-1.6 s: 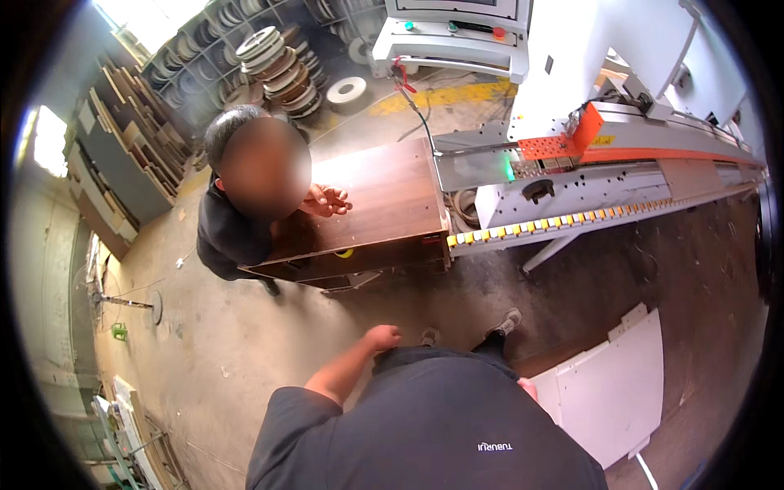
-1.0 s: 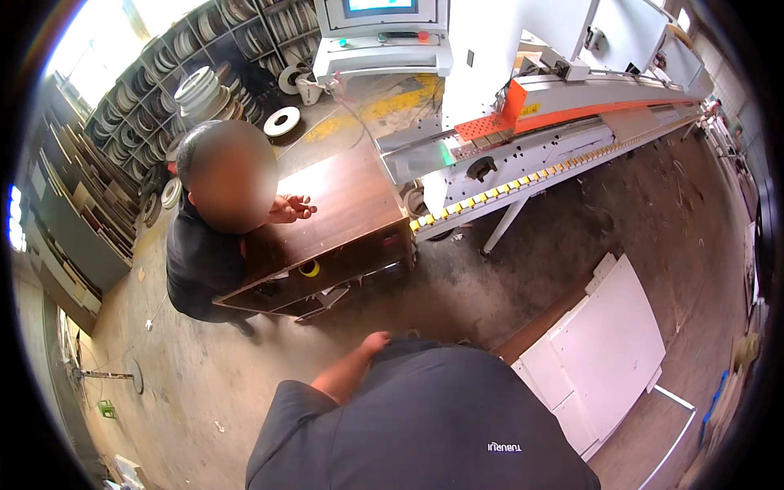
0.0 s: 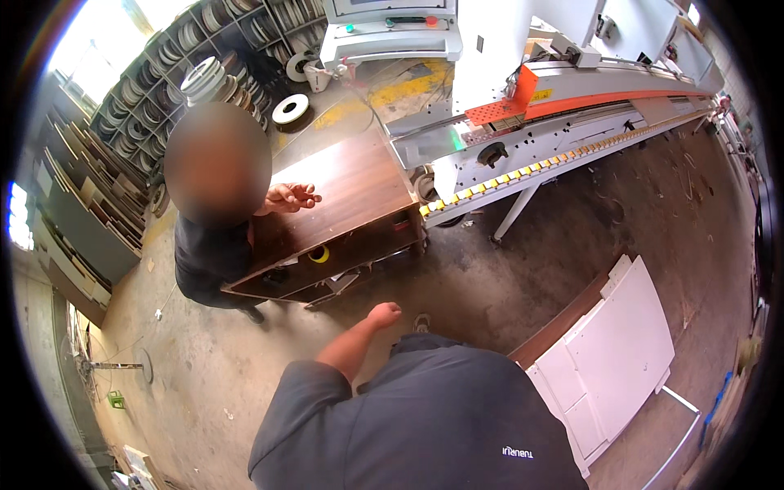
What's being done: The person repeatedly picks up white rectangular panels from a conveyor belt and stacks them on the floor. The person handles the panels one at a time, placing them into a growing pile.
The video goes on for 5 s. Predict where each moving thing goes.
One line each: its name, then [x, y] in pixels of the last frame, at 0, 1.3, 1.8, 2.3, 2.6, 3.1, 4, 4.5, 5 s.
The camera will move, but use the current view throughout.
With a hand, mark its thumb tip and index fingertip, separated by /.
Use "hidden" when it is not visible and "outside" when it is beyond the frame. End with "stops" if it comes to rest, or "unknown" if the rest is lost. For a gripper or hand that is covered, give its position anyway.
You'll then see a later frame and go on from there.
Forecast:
large white square panel: [619, 343] [619, 343] [616, 344] [625, 351] [615, 375] [565, 388] [560, 388] [546, 384] [518, 346]
left hand: [399, 314]/[399, 313] [558, 318]/[557, 319] [595, 296]/[592, 297] [594, 304]/[587, 301] [562, 353]/[558, 348] [528, 416]/[519, 418] [515, 390]/[517, 384] [485, 398]/[490, 395] [382, 382]/[395, 379]
right hand: [521, 381]/[514, 384] [480, 453]/[471, 454] [421, 458]/[409, 458] [493, 450]/[482, 450] [525, 446]/[519, 444] [563, 441]/[554, 434] [567, 446]/[556, 439] [554, 476]/[546, 465] [539, 468]/[533, 458]

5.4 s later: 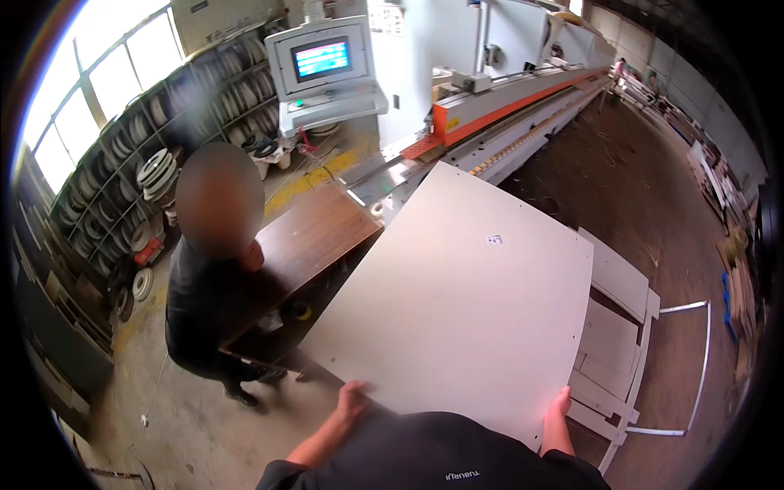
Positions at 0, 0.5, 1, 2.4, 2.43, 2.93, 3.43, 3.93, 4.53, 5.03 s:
large white square panel: [459, 300] [438, 298] [428, 293] [407, 267] [409, 267] [432, 251] [454, 237] [478, 214] [491, 198] [517, 190]
left hand: [358, 385]/[364, 377] [348, 362]/[353, 356] [384, 381]/[391, 380] [369, 408]/[378, 414] [370, 408]/[378, 414] [408, 387]/[408, 389] [433, 361]/[430, 361] [372, 432]/[372, 434] [408, 409]/[404, 408] [391, 391]/[388, 390]
right hand: [565, 384]/[553, 383] [547, 362]/[533, 363] [513, 356]/[503, 364] [477, 326]/[475, 334] [477, 325]/[475, 334] [504, 295]/[500, 303] [498, 300]/[492, 309] [490, 312]/[490, 322] [521, 276]/[518, 289] [538, 262]/[533, 266]

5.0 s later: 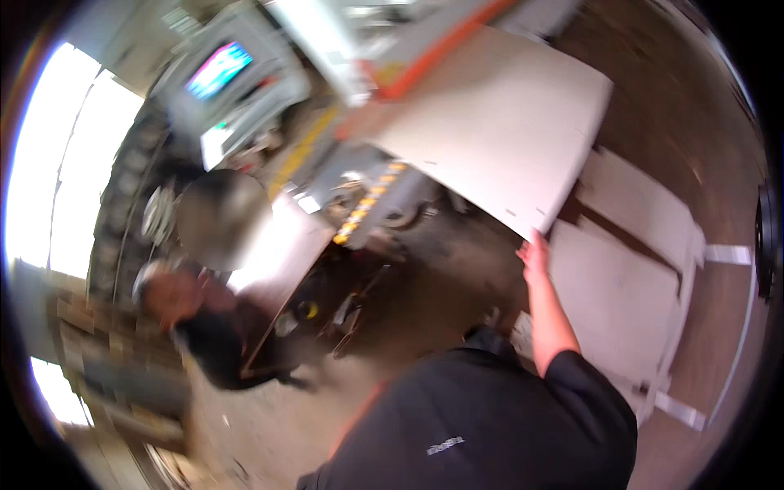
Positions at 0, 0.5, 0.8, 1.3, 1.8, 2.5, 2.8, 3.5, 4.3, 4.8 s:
large white square panel: [502, 122] outside stops
long white rectangular panel: [612, 294] [612, 294] [612, 294] [598, 271] [567, 263] [444, 242] [352, 258] [312, 246] [332, 192] [360, 166]
left hand: [392, 385]/[392, 382] [393, 358]/[391, 357] [400, 359]/[397, 360] [447, 325]/[446, 327] [516, 306]/[522, 300] [359, 324]/[366, 327] [319, 342]/[326, 344] [310, 364]/[287, 348] [313, 325]/[294, 313] [325, 283]/[319, 269]
right hand: [535, 231]/[529, 235] [524, 310]/[516, 314] [555, 295]/[540, 295] [542, 306]/[534, 303] [547, 320]/[540, 317] [546, 248]/[530, 244] [444, 232]/[434, 233] [377, 238]/[388, 249] [389, 195]/[395, 207] [469, 257]/[470, 263]

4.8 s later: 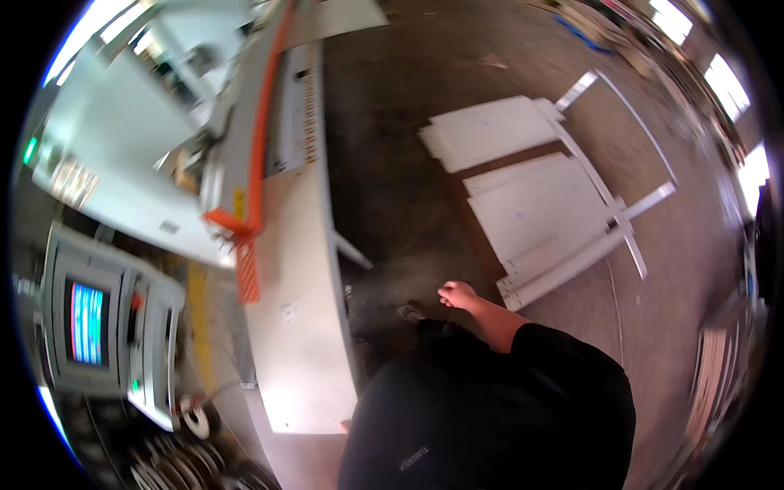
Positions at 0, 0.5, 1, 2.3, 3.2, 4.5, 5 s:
long white rectangular panel: [300, 306] [299, 50] stops
small white square panel: [505, 233] [505, 233] [505, 233] [519, 218] [500, 222] [318, 320] [296, 313]
left hand: [360, 420]/[340, 414] [363, 351]/[350, 341] [421, 293]/[413, 284] [490, 239]/[489, 248] [467, 244]/[465, 246] [342, 374]/[321, 381] [363, 353]/[339, 331]
right hand: [438, 290]/[441, 294] [512, 388]/[504, 395] [523, 351]/[518, 357] [455, 412]/[448, 415] [548, 330]/[542, 337] [366, 269]/[367, 272] [395, 286]/[391, 279]

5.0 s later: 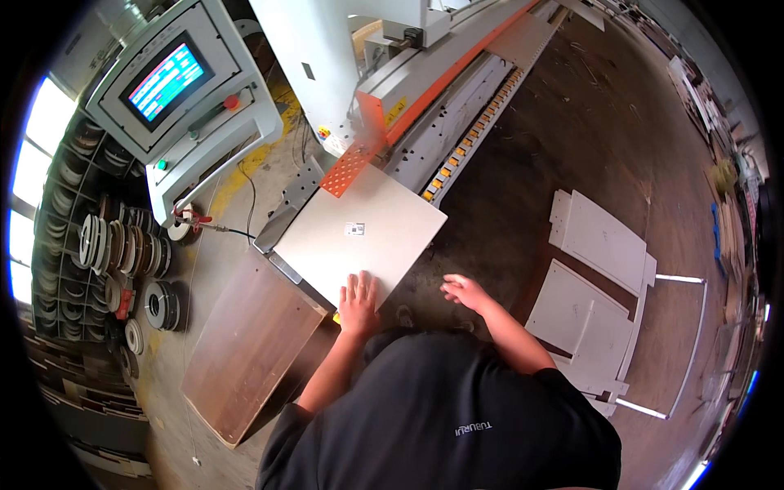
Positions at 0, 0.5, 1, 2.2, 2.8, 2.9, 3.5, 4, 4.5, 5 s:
small white square panel: [360, 236] [382, 201] [532, 53] stops
white panel with corner holes: [605, 341] [605, 341] [605, 341] [611, 341] [597, 324] [599, 321] [588, 316] [519, 293] [427, 265] [348, 263]
left hand: [374, 310]/[374, 279] [399, 271]/[400, 234] [468, 260]/[469, 249] [590, 311]/[600, 293] [568, 294]/[566, 285] [562, 296]/[557, 293] [544, 310]/[532, 311] [469, 329]/[465, 335] [362, 338]/[372, 336] [376, 346]/[369, 312]
right hand: [445, 286]/[445, 278] [515, 364]/[510, 364] [520, 374]/[512, 375] [413, 372]/[406, 365] [428, 377]/[419, 371] [433, 378]/[424, 374] [535, 385]/[528, 388] [530, 333]/[520, 343] [487, 290]/[483, 308] [392, 317]/[388, 316]

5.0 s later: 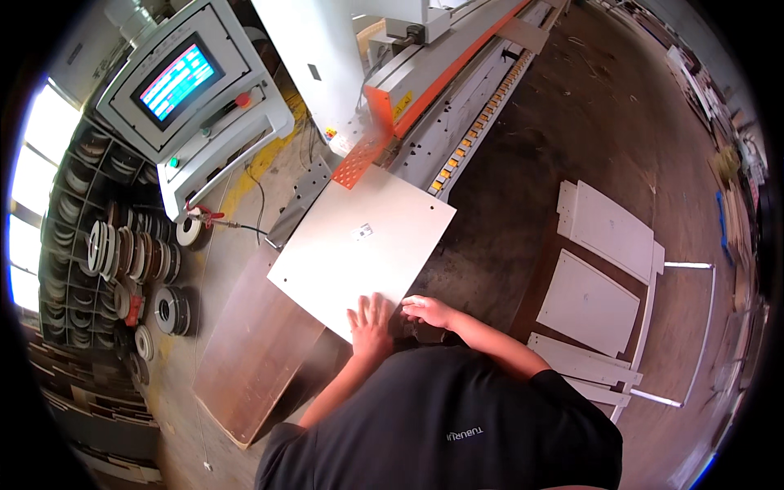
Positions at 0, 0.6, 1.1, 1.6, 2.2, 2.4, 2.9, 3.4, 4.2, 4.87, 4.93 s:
white panel with corner holes: [361, 251] [411, 213] [504, 186] [525, 51] stops
white panel with notched corner: [588, 306] [588, 306] [588, 306] [588, 306] [588, 301] [582, 295] [572, 289] [585, 293] [533, 289] [420, 280] [407, 282]
left hand: [390, 336]/[383, 301] [403, 292]/[397, 253] [447, 250]/[454, 226] [508, 272]/[498, 259] [552, 264]/[534, 243] [536, 254]/[523, 238] [526, 282]/[520, 284] [543, 302]/[537, 301] [515, 305]/[520, 299] [336, 370]/[342, 376] [330, 377]/[338, 383]
right hand: [406, 306]/[402, 305] [508, 334]/[505, 335] [525, 354]/[520, 356] [495, 392]/[486, 395] [464, 391]/[454, 393] [469, 389]/[459, 391] [474, 397]/[465, 399] [516, 379]/[507, 382] [555, 340]/[548, 334] [489, 319]/[477, 308] [476, 316]/[465, 308]

